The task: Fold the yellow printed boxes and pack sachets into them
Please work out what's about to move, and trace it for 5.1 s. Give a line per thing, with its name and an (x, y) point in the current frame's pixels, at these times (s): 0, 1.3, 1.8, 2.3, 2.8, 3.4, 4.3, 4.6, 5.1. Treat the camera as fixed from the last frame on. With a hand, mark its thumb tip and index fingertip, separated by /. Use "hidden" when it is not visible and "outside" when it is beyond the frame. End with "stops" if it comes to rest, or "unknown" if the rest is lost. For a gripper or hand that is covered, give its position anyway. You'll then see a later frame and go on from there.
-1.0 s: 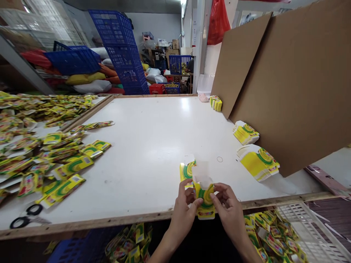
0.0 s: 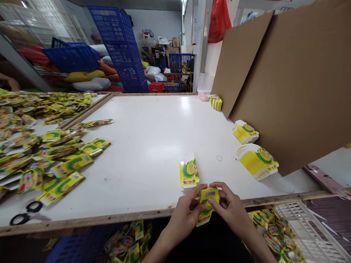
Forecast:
yellow printed box: (189, 172) (190, 169) (212, 188) (208, 201) (210, 199) (218, 219) (232, 229) (233, 240) (235, 242)
left hand: (206, 205)/(207, 186) (191, 184)/(195, 179) (207, 205)/(207, 187) (206, 198)/(213, 189) (210, 196)/(199, 177) (216, 219)/(209, 184) (230, 227)/(226, 202) (234, 240)/(233, 210) (238, 240)/(233, 211)
right hand: (211, 198)/(209, 186) (230, 199)/(229, 198) (220, 191)/(216, 187) (214, 199)/(211, 196) (214, 195)/(216, 183) (228, 204)/(222, 190) (234, 220)/(226, 201) (231, 223)/(230, 209) (234, 225)/(231, 207)

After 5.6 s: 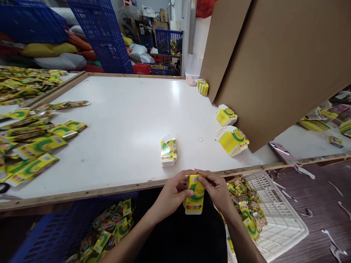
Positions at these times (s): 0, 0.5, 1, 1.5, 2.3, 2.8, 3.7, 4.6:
yellow printed box: (168, 149) (169, 149) (198, 163) (189, 179) (188, 178) (189, 186) (188, 181) hidden
left hand: (196, 192)/(197, 173) (172, 163)/(173, 152) (189, 190)/(199, 185) (181, 175)/(193, 164) (185, 174)/(182, 158) (187, 181)/(189, 165) (186, 176)/(189, 163) (168, 160)/(174, 160)
right hand: (201, 178)/(195, 171) (223, 184)/(221, 178) (198, 169)/(195, 167) (195, 172)/(192, 168) (194, 174)/(196, 160) (198, 169)/(193, 164) (192, 173)/(194, 162) (195, 164)/(191, 170)

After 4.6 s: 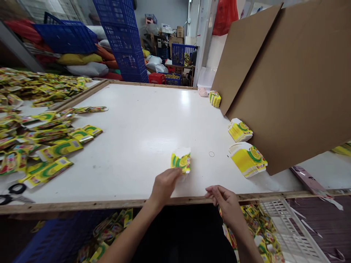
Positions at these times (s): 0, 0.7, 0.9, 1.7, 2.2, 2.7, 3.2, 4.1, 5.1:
yellow printed box: (181, 161) (197, 196) (197, 196) (201, 211) (202, 202) (202, 204) hidden hidden hidden
yellow printed box: hidden (179, 163) (179, 163) (179, 163) (179, 163) (179, 163) (181, 163) (194, 200) (197, 208)
left hand: (180, 176)/(187, 176) (195, 199)/(205, 185) (198, 189)/(205, 185) (202, 207)/(197, 179) (200, 200)/(204, 184) (203, 199)/(202, 183) (181, 175)/(183, 170) (188, 204)/(204, 188) (196, 204)/(195, 185)
right hand: (211, 186)/(205, 191) (204, 196)/(203, 193) (203, 196)/(202, 196) (210, 191)/(206, 185) (205, 196)/(205, 185) (208, 192)/(205, 184) (226, 196)/(225, 194) (202, 192)/(204, 192) (207, 194)/(203, 185)

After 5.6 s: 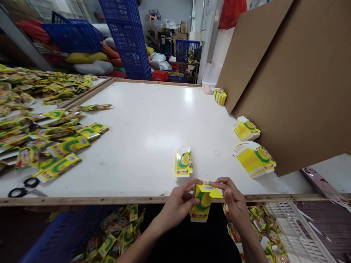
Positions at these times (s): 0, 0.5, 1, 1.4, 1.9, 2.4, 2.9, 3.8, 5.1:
yellow printed box: (202, 202) (204, 199) (235, 223) hidden hidden hidden hidden hidden hidden
yellow printed box: (184, 162) (184, 162) (184, 162) (185, 161) (203, 193) (202, 191) (205, 201) (204, 200) hidden
left hand: (203, 200)/(203, 183) (204, 200)/(207, 182) (200, 189)/(202, 174) (184, 174)/(189, 173) (196, 189)/(204, 174) (202, 186)/(207, 183) (202, 194)/(202, 174) (202, 198)/(207, 182) (184, 173)/(187, 172)
right hand: (220, 191)/(209, 187) (207, 194)/(209, 182) (225, 195)/(226, 197) (215, 186)/(212, 194) (211, 188)/(211, 184) (209, 193)/(206, 191) (214, 192)/(214, 177) (208, 195)/(208, 182) (218, 194)/(214, 196)

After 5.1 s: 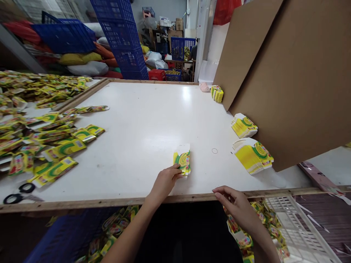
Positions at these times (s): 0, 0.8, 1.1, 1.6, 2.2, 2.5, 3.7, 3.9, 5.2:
yellow printed box: (183, 161) (200, 195) (197, 200) (200, 196) (199, 195) (201, 193) (203, 215) (204, 214) (210, 208)
left hand: (181, 174)/(185, 173) (202, 209)/(209, 184) (199, 190)/(207, 187) (201, 187)/(204, 186) (203, 201)/(208, 194) (203, 197)/(207, 183) (201, 207)/(201, 191) (203, 207)/(201, 191) (207, 200)/(211, 187)
right hand: (215, 193)/(212, 195) (205, 194)/(203, 191) (206, 195)/(202, 193) (205, 193)/(204, 195) (205, 193)/(199, 194) (203, 192)/(199, 192) (212, 193)/(207, 199) (212, 191)/(207, 194) (216, 191)/(210, 189)

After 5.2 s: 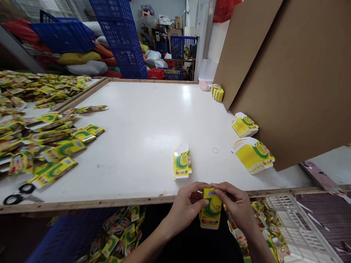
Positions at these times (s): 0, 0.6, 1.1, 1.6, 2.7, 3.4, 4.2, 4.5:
yellow printed box: (183, 162) (205, 178) (202, 195) (199, 192) (202, 200) (202, 197) hidden hidden
left hand: (208, 200)/(212, 186) (190, 186)/(199, 184) (197, 195)/(208, 183) (198, 188)/(204, 183) (201, 197)/(202, 182) (201, 196)/(205, 180) (180, 172)/(186, 169) (182, 176)/(186, 170)
right hand: (217, 190)/(211, 188) (215, 181)/(208, 182) (208, 189)/(208, 188) (204, 193)/(202, 188) (219, 187)/(207, 183) (205, 191)/(207, 180) (223, 193)/(221, 193) (210, 188)/(208, 189)

